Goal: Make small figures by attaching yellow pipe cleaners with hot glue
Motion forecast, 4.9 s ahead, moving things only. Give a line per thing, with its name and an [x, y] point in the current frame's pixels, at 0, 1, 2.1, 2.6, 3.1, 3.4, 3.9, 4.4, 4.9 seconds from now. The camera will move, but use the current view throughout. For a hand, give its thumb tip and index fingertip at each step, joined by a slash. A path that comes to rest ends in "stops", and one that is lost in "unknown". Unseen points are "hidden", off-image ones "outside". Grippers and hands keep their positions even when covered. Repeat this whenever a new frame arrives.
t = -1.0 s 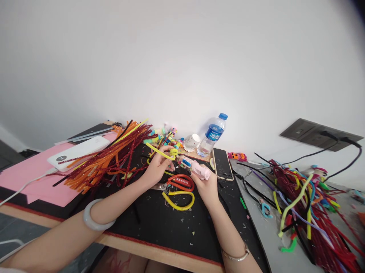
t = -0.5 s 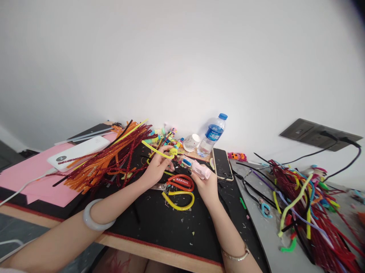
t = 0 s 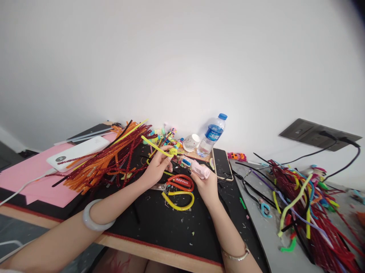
yellow pipe cleaner figure: [173, 152] [183, 166] stops
left hand: [172, 156]/[173, 149] [180, 170]/[185, 164] [179, 169]/[184, 165] [180, 171]/[187, 165] [181, 169]/[187, 162] [180, 168]/[186, 160] [180, 168]/[185, 160] [181, 169]/[184, 162] [183, 173]/[183, 164]
right hand: [192, 172]/[193, 170] [192, 172]/[192, 179] [188, 171]/[186, 179] [188, 171]/[185, 170] unknown

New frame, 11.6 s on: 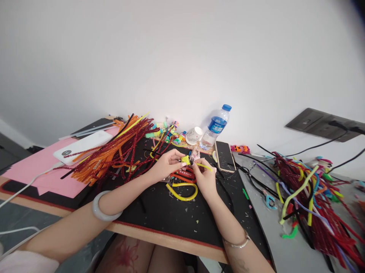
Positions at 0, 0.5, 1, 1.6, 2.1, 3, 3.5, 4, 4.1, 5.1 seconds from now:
yellow pipe cleaner figure: [186, 160] [184, 158] [179, 152] [176, 148] [176, 148] [177, 148] [177, 148] [180, 152] [183, 156] [186, 160]
pink hot glue gun: [196, 155] [196, 155] [197, 161] [206, 158] [201, 159] [203, 158] [202, 157] [196, 160] [196, 156] [196, 156]
left hand: [186, 165]/[183, 159] [185, 165]/[182, 159] [180, 156]/[178, 146] [178, 152]/[178, 143] [177, 151]/[178, 142] [177, 151]/[178, 142] [177, 152]/[178, 142] [181, 157]/[182, 147] [183, 160]/[185, 151] [186, 166]/[189, 157]
right hand: [194, 163]/[193, 167] [192, 167]/[193, 173] [202, 168]/[202, 157] [198, 161]/[198, 154] [195, 165]/[194, 162] [196, 164]/[195, 160] [198, 162]/[198, 156] [191, 168]/[194, 157] [187, 170]/[191, 167] [198, 162]/[195, 169]

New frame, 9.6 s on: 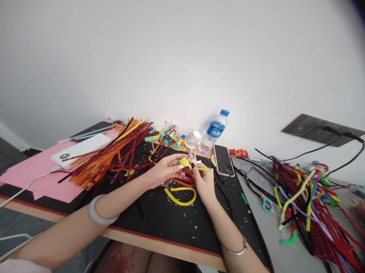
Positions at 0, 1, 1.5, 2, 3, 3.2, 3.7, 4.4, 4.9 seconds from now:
yellow pipe cleaner figure: [185, 162] [185, 164] [185, 164] [186, 164] [185, 164] [184, 164] [180, 157] [174, 150] [174, 150]
left hand: [184, 167]/[187, 157] [185, 169]/[187, 160] [185, 169]/[188, 162] [184, 168]/[187, 160] [185, 170]/[187, 162] [185, 170]/[186, 163] [180, 161]/[181, 154] [174, 154]/[175, 147] [175, 155]/[175, 147]
right hand: [194, 167]/[193, 174] [193, 168]/[192, 175] [193, 170]/[192, 176] [191, 169]/[190, 173] [192, 171]/[191, 175] [191, 174]/[191, 176] [196, 169]/[197, 158] [196, 167]/[195, 163] [191, 169]/[192, 167]

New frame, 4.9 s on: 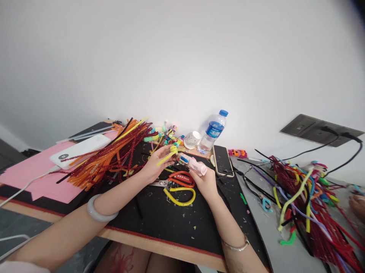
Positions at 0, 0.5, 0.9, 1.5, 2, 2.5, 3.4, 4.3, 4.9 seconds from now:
yellow pipe cleaner figure: [173, 150] [173, 149] [172, 149] [174, 151] [183, 163] stops
left hand: [174, 155]/[174, 147] [172, 154]/[173, 147] [172, 153]/[173, 146] [176, 154]/[175, 147] [182, 167]/[184, 159] [182, 166]/[185, 159] [182, 164]/[183, 160] stops
right hand: [190, 169]/[191, 168] [191, 169]/[191, 167] [191, 169]/[191, 166] [199, 170]/[201, 159] [187, 172]/[189, 172] [193, 169]/[192, 176] [190, 171]/[189, 177] stops

